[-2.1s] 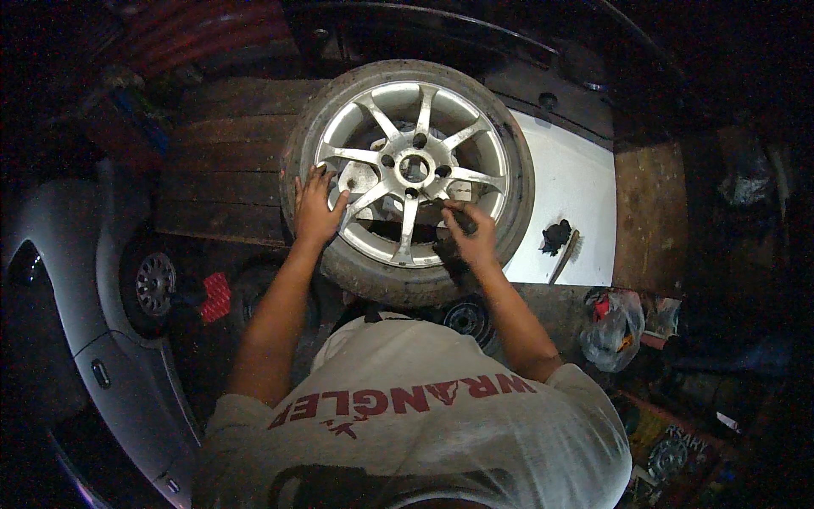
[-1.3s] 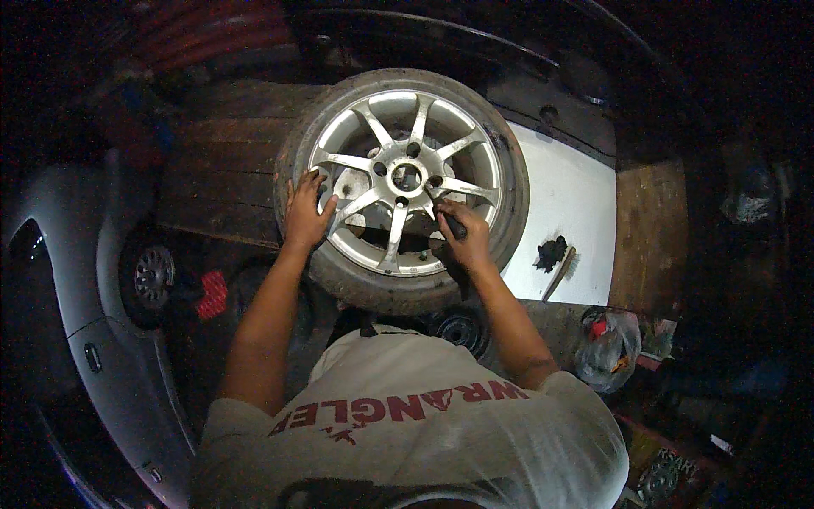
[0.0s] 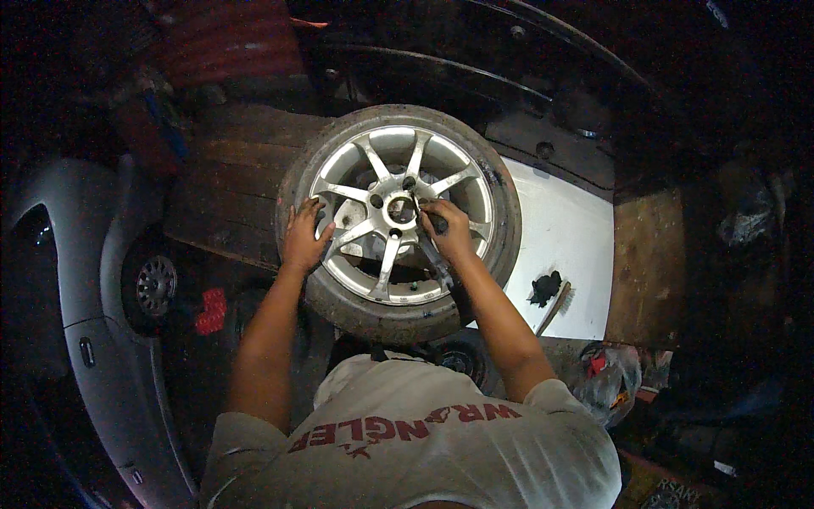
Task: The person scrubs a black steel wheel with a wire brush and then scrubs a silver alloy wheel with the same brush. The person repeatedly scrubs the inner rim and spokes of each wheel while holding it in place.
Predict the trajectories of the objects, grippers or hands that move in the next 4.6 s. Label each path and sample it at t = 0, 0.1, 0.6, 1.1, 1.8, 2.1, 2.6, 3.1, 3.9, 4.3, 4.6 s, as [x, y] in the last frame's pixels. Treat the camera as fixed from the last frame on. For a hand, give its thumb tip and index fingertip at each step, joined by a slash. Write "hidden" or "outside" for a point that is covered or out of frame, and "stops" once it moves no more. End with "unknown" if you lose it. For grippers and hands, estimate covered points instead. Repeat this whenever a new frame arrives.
black-handled wire brush: [431, 218] [431, 223] [424, 217] [413, 218] [412, 223] [416, 254] [407, 235] [409, 231] [409, 221] [405, 200] [410, 189]
right hand: [423, 220]/[427, 208] [423, 224]/[426, 212] [416, 216]/[415, 208] [400, 214]/[403, 206] [401, 225]/[402, 214] [403, 245]/[402, 235] [399, 237]/[399, 229] [399, 233]/[399, 225] [396, 223]/[397, 216] [394, 198]/[395, 194] [397, 188]/[397, 184]

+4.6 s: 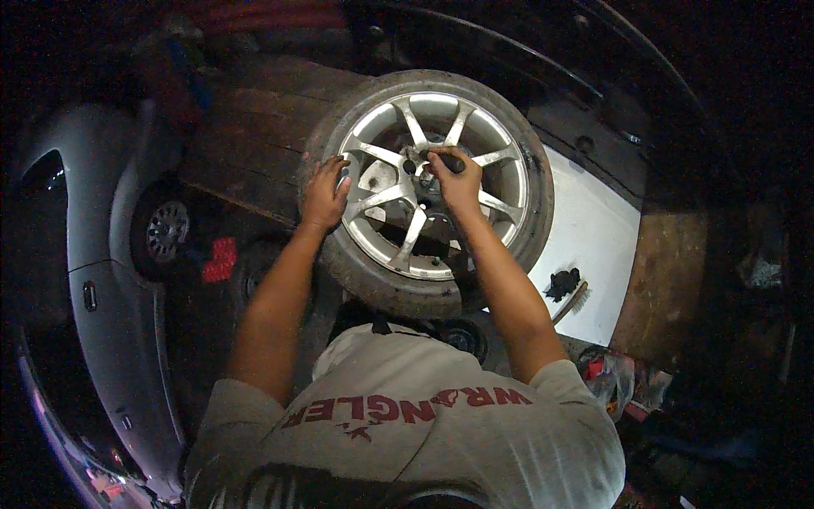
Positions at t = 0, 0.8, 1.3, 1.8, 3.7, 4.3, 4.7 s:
black-handled wire brush: [445, 159] [439, 223] [434, 228] [423, 234] [410, 250] [419, 248] [478, 227]
left hand: [349, 179]/[345, 161] [340, 174]/[341, 158] stops
right hand: [432, 156]/[432, 152] [428, 212]/[430, 205] [417, 222]/[421, 216] [403, 227]/[405, 219] [404, 238]/[406, 230] [410, 240]/[411, 232] [464, 216]/[468, 214]

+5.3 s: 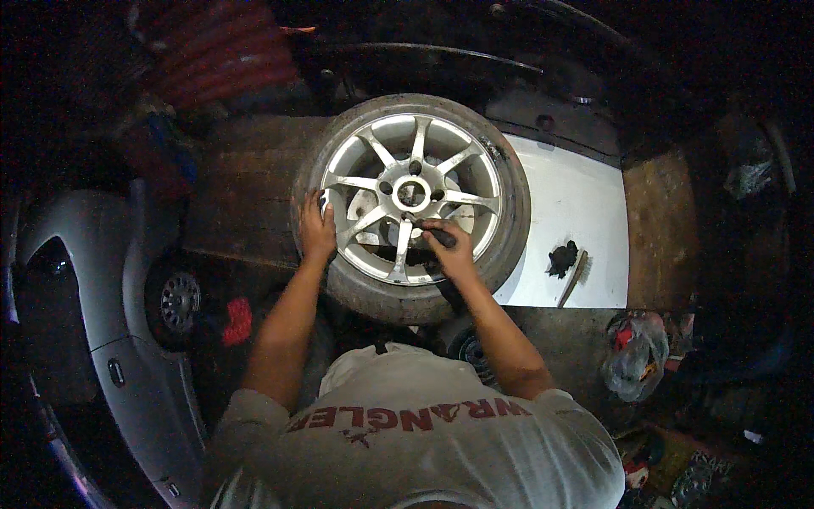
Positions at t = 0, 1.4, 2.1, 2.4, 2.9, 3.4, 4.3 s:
black-handled wire brush: [435, 233] [417, 223] [432, 230] [432, 210] [423, 227] [436, 257] [435, 280]
right hand: [427, 233]/[427, 225] [409, 223]/[408, 213] [421, 228]/[423, 220] [419, 211]/[420, 207] [415, 230]/[415, 220] [424, 258]/[425, 241] [433, 285]/[428, 270]

